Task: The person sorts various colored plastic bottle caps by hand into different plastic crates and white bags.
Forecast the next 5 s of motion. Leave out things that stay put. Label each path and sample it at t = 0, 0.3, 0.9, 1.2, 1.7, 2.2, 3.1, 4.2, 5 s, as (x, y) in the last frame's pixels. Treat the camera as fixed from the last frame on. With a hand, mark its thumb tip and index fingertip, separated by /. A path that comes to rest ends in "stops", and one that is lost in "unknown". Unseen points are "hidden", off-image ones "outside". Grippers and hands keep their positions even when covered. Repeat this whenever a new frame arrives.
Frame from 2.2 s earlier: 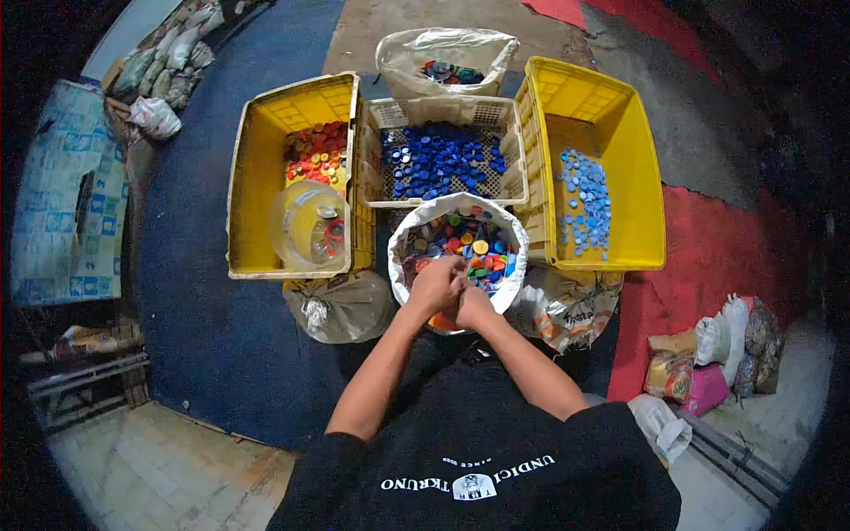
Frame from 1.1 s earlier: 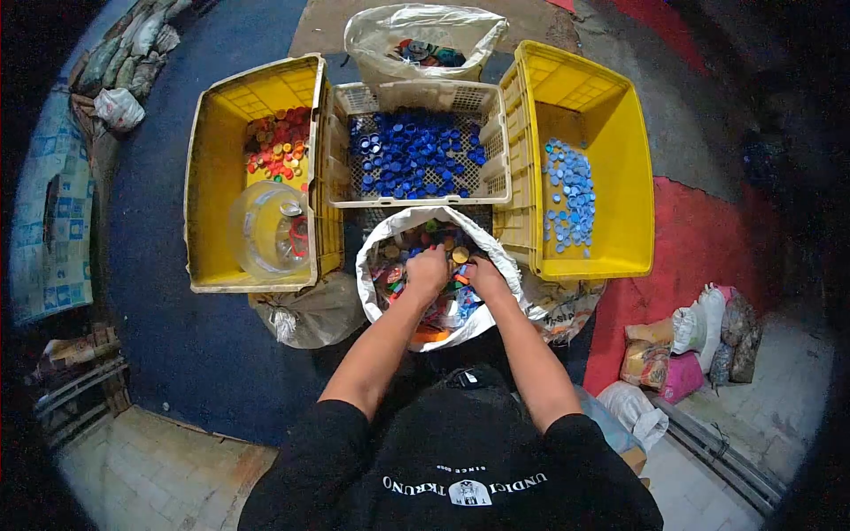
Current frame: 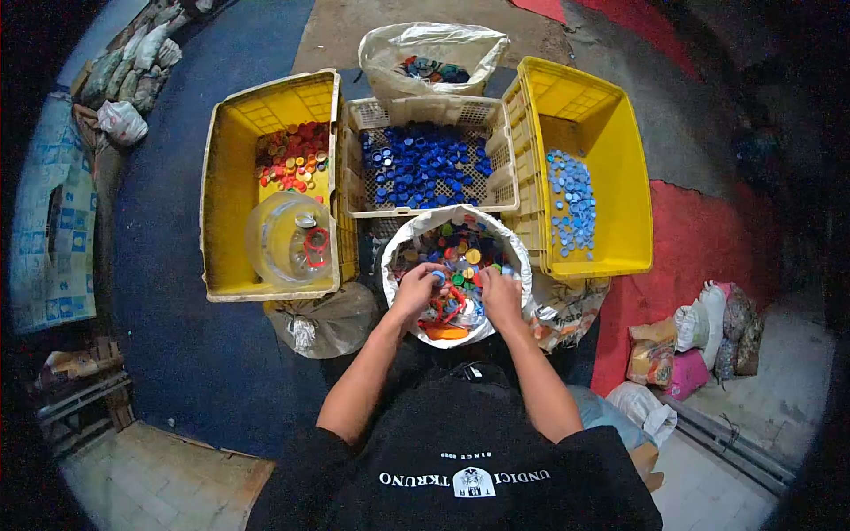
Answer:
light blue bottle cap: (438, 276) (440, 285) (421, 295) (416, 301) (412, 295) (419, 297) (414, 296) (427, 291) (435, 290)
red bottle cap: hidden hidden hidden hidden (456, 305) (442, 294) (439, 295) (450, 288) (453, 281)
left hand: (437, 275)/(444, 268) (439, 275)/(449, 278) (439, 293)/(440, 304) (428, 295)/(440, 306) (435, 291)/(440, 298) (444, 309)/(439, 288) (435, 310)/(435, 286) (453, 299)/(449, 283) (456, 287)/(457, 271)
right hand: (482, 277)/(486, 279) (471, 286)/(475, 278) (440, 309)/(445, 291) (439, 316)/(440, 299) (447, 300)/(447, 286) (449, 300)/(448, 290) (453, 294)/(453, 284) (456, 304)/(455, 287) (464, 285)/(468, 269)

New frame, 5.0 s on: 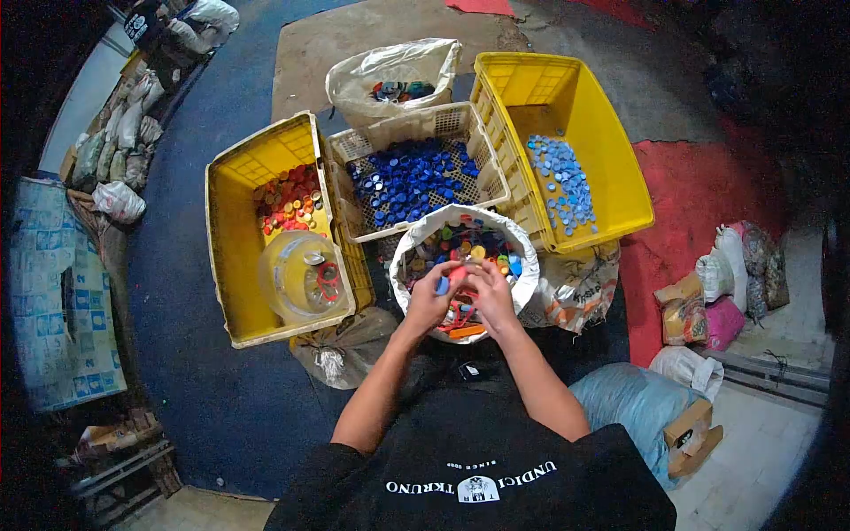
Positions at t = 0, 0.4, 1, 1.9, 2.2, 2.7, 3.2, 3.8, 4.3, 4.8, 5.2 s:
light blue bottle cap: (442, 285) (426, 275) (431, 286) (448, 293) (432, 279) hidden hidden (437, 275) (455, 300) hidden hidden
red bottle cap: (458, 273) (444, 271) (456, 273) (465, 286) (444, 268) (450, 303) (441, 301) hidden hidden (443, 297) (439, 302)
orange bottle cap: hidden hidden hidden hidden hidden hidden hidden hidden (467, 284) (502, 274) hidden
left hand: (461, 278)/(460, 263) (448, 266)/(451, 270) (451, 275)/(459, 273) (457, 298)/(465, 278) (444, 275)/(444, 262) (448, 293)/(458, 278) (436, 276)/(450, 281) (450, 270)/(458, 277) (468, 295)/(464, 285) (440, 269)/(463, 272) (434, 284)/(451, 279)
right hand: (470, 275)/(471, 260) (479, 283)/(481, 273) (459, 284)/(465, 269) (467, 291)/(469, 272) (489, 284)/(492, 262) (500, 258)/(499, 253) (490, 265)/(493, 257) (481, 275)/(476, 268) (471, 283)/(466, 279) (499, 282)/(499, 272) (490, 286)/(494, 275)

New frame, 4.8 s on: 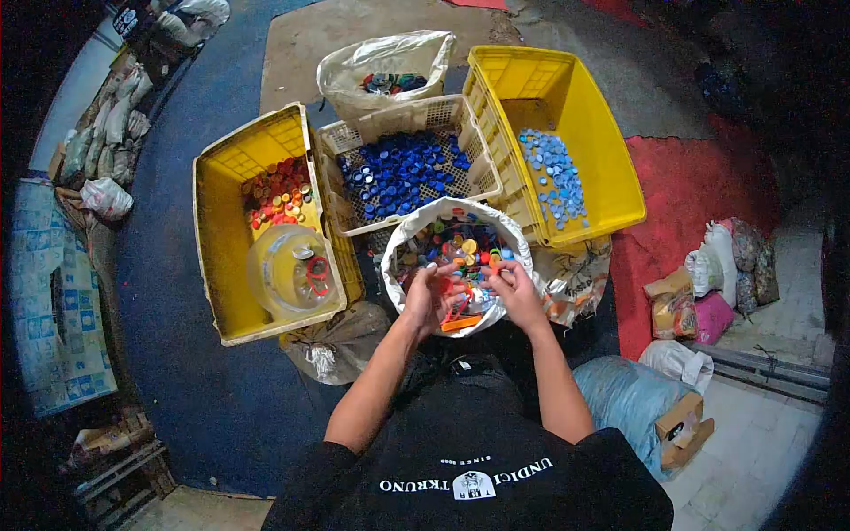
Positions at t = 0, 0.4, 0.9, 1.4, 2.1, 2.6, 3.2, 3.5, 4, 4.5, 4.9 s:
red bottle cap: (437, 292) (433, 296) (414, 296) (436, 297) hidden hidden hidden hidden hidden hidden hidden
dark blue bottle caps: hidden hidden hidden hidden hidden hidden hidden (445, 274) (472, 278) (448, 295) (445, 298)
left hand: (434, 264)/(456, 267) (428, 279)/(445, 273) (398, 277)/(422, 271) (426, 285)/(435, 277) (271, 260)/(278, 249) (434, 272)/(439, 266) (438, 261)/(429, 257) (443, 275)/(442, 280) (473, 287)/(472, 273) (453, 299)/(449, 287) (453, 302)/(444, 288)
right hand: (494, 276)/(493, 266) (484, 281)/(489, 269) (490, 253)/(490, 253) (446, 301)/(442, 284) (387, 227)/(387, 203) (506, 250)/(503, 245) (505, 264)/(504, 265) (493, 262)/(496, 256) (487, 293)/(482, 264) (489, 281)/(488, 270) (491, 280)/(488, 263)

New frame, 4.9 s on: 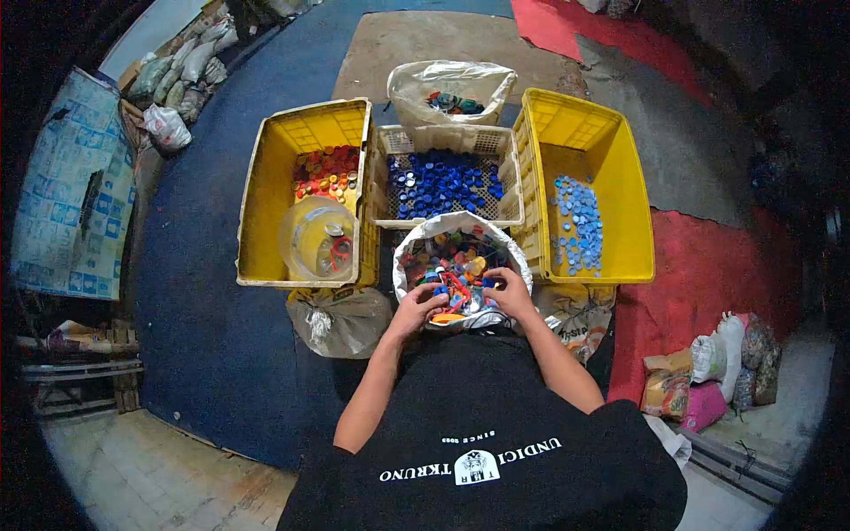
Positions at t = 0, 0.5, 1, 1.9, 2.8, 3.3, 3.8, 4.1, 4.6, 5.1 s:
dark blue bottle caps: (440, 291) (461, 284) (457, 275) (458, 271) (424, 275) (424, 276) hidden hidden hidden hidden
dark blue bottle cap: (489, 283) (504, 288) (486, 280) (465, 269) hidden hidden hidden hidden hidden hidden
left hand: (444, 295)/(441, 284) (466, 293)/(463, 280) (460, 279)/(459, 270) (459, 281)/(459, 266) (428, 281)/(428, 272) (428, 282)/(428, 277) (403, 169)/(394, 166) (408, 254)/(409, 246) (422, 323)/(416, 320) (460, 275)/(470, 261)
right hand: (486, 291)/(488, 276) (492, 286)/(498, 273) (481, 288)/(491, 274) (469, 280)/(470, 268) (473, 274)/(475, 265) (469, 268)/(472, 268) (452, 194)/(459, 180) (476, 263)/(478, 258) (449, 253)/(468, 251) (423, 297)/(430, 283)

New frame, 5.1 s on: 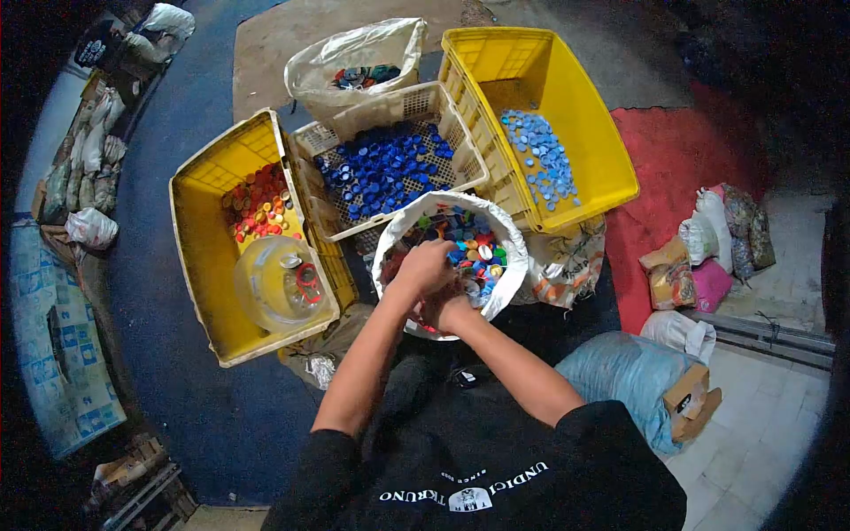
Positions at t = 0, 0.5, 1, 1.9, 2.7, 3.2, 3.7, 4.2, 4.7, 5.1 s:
light blue bottle cap: hidden hidden (490, 261) hidden (566, 258) hidden hidden hidden hidden hidden
left hand: (451, 268)/(455, 248) (452, 274)/(441, 274) (463, 235)/(460, 234) (461, 277)/(438, 268) (555, 250)/(545, 249) (532, 252)/(515, 242) (498, 335)/(503, 317) (511, 334)/(506, 317) (491, 289)/(485, 281) (493, 250)/(494, 242)
right hand: (419, 305)/(419, 286) (473, 226)/(474, 222) (490, 258)/(491, 249) (482, 236)/(482, 234) (573, 231)/(557, 241) (575, 240)/(561, 234) (477, 251)/(470, 243) (485, 253)/(485, 249) (515, 243)/(509, 239) (517, 260)/(519, 257)

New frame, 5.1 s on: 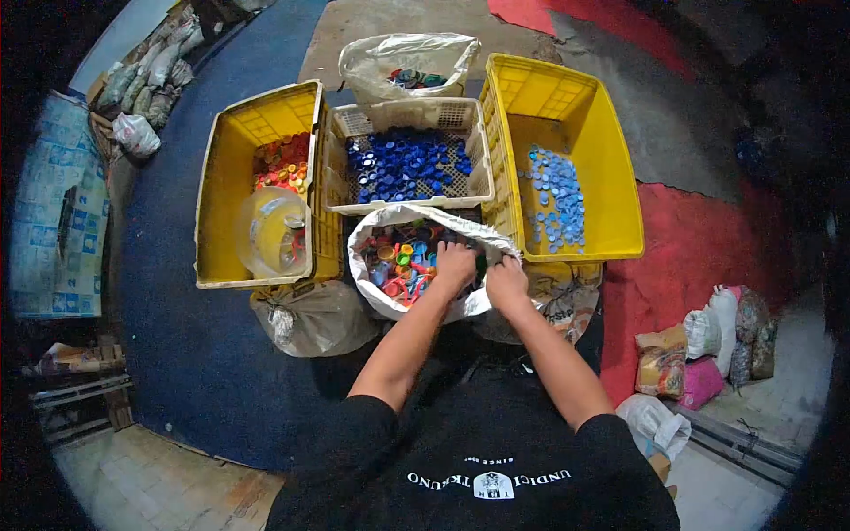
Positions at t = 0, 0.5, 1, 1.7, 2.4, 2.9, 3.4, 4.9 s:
red bottle cap: hidden hidden (446, 268) (413, 336) (404, 330) (438, 312) (406, 305) hidden
left hand: (471, 262)/(475, 255) (479, 263)/(473, 244) (449, 267)/(449, 260) (398, 317)/(411, 315) (391, 314)/(404, 310) (423, 292)/(443, 283) (396, 298)/(405, 295) (424, 281)/(424, 265)
right hand: (491, 278)/(495, 277) (493, 271)/(495, 270) (481, 269)/(483, 260) (448, 299)/(441, 291) (452, 282)/(454, 268) (450, 311)/(449, 297) (408, 314)/(406, 298) (445, 295)/(440, 290)

